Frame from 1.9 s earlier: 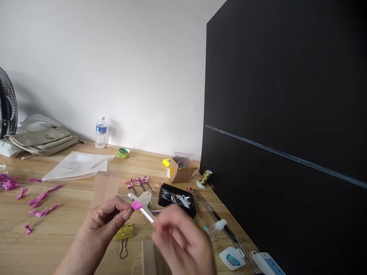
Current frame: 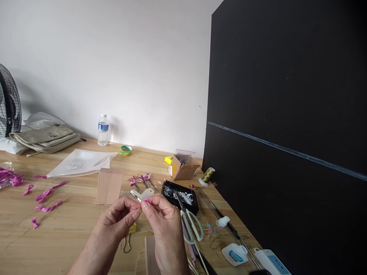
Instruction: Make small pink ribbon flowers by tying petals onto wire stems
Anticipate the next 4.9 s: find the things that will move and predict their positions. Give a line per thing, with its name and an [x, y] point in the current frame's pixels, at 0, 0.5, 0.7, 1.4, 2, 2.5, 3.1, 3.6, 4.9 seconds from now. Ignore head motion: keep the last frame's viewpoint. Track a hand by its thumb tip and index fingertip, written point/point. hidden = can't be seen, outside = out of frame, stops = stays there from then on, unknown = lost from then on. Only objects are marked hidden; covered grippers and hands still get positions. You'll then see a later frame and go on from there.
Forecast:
pink ribbon petal on wire: [147, 202] [142, 206] [142, 207] [141, 206] [142, 202] [142, 201] [143, 202] [150, 210] outside
left hand: [143, 205]/[140, 219] [142, 208]/[139, 220] [143, 207]/[140, 212] [143, 207]/[142, 217] [138, 206]/[133, 218] [139, 206]/[135, 217] [142, 207]/[137, 219] [146, 214]/[143, 228] outside
right hand: [142, 200]/[141, 206] [143, 200]/[142, 205] [143, 199]/[143, 205] [142, 200]/[141, 208] [153, 194]/[148, 198] [141, 201]/[141, 207] [141, 200]/[141, 206] [144, 211]/[145, 213] outside

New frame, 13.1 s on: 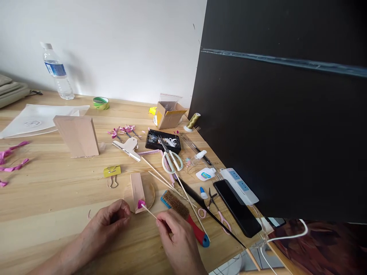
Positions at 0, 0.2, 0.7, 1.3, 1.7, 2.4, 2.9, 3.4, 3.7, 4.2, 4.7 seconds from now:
right hand: [162, 218]/[156, 228] [160, 218]/[154, 228] [160, 216]/[155, 226] [163, 213]/[158, 224] [160, 216]/[155, 228] [161, 212]/[155, 227] [162, 209]/[156, 223] [159, 215]/[154, 230] [164, 213]/[159, 227] [159, 217]/[154, 230] [162, 214]/[157, 227]

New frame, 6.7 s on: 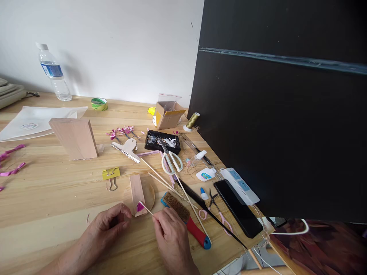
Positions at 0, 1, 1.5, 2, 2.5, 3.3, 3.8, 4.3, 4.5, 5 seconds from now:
thin wooden applicator stick: [147, 209] [150, 211] [147, 214] [149, 212] [145, 211] [150, 205] [155, 203] [156, 203] [157, 203] [162, 210]
left hand: [132, 219]/[129, 224] [131, 218]/[129, 224] [132, 219]/[129, 224] [131, 219]/[129, 223] [131, 219]/[128, 224] [132, 219]/[130, 224] [127, 220]/[128, 228] [128, 216]/[128, 226] [132, 213]/[132, 224] [128, 213]/[121, 221]
right hand: [160, 212]/[155, 229] [162, 216]/[157, 229] [159, 219]/[155, 230] [161, 216]/[156, 229] [159, 213]/[155, 230] [162, 210]/[156, 225] [167, 211]/[160, 220] [168, 210]/[162, 220] [168, 210]/[162, 219] [170, 219]/[168, 225]

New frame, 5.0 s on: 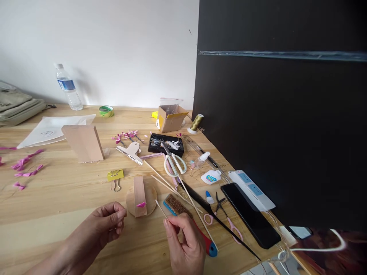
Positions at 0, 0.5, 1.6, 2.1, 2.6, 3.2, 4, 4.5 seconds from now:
thin wooden applicator stick: [162, 210] [152, 216] [144, 217] [144, 216] [144, 216] [149, 212] [148, 211] [144, 216]
left hand: [128, 211]/[122, 219] [134, 219]/[125, 234] [125, 225]/[123, 232] [117, 217]/[124, 221] [127, 223]/[139, 226] [128, 224]/[139, 225] stops
right hand: [170, 220]/[167, 226] [162, 224]/[157, 232] [156, 224]/[150, 238] [158, 222]/[151, 238] [157, 223]/[151, 239] [160, 220]/[154, 233] [159, 217]/[153, 231] [154, 221]/[151, 233]

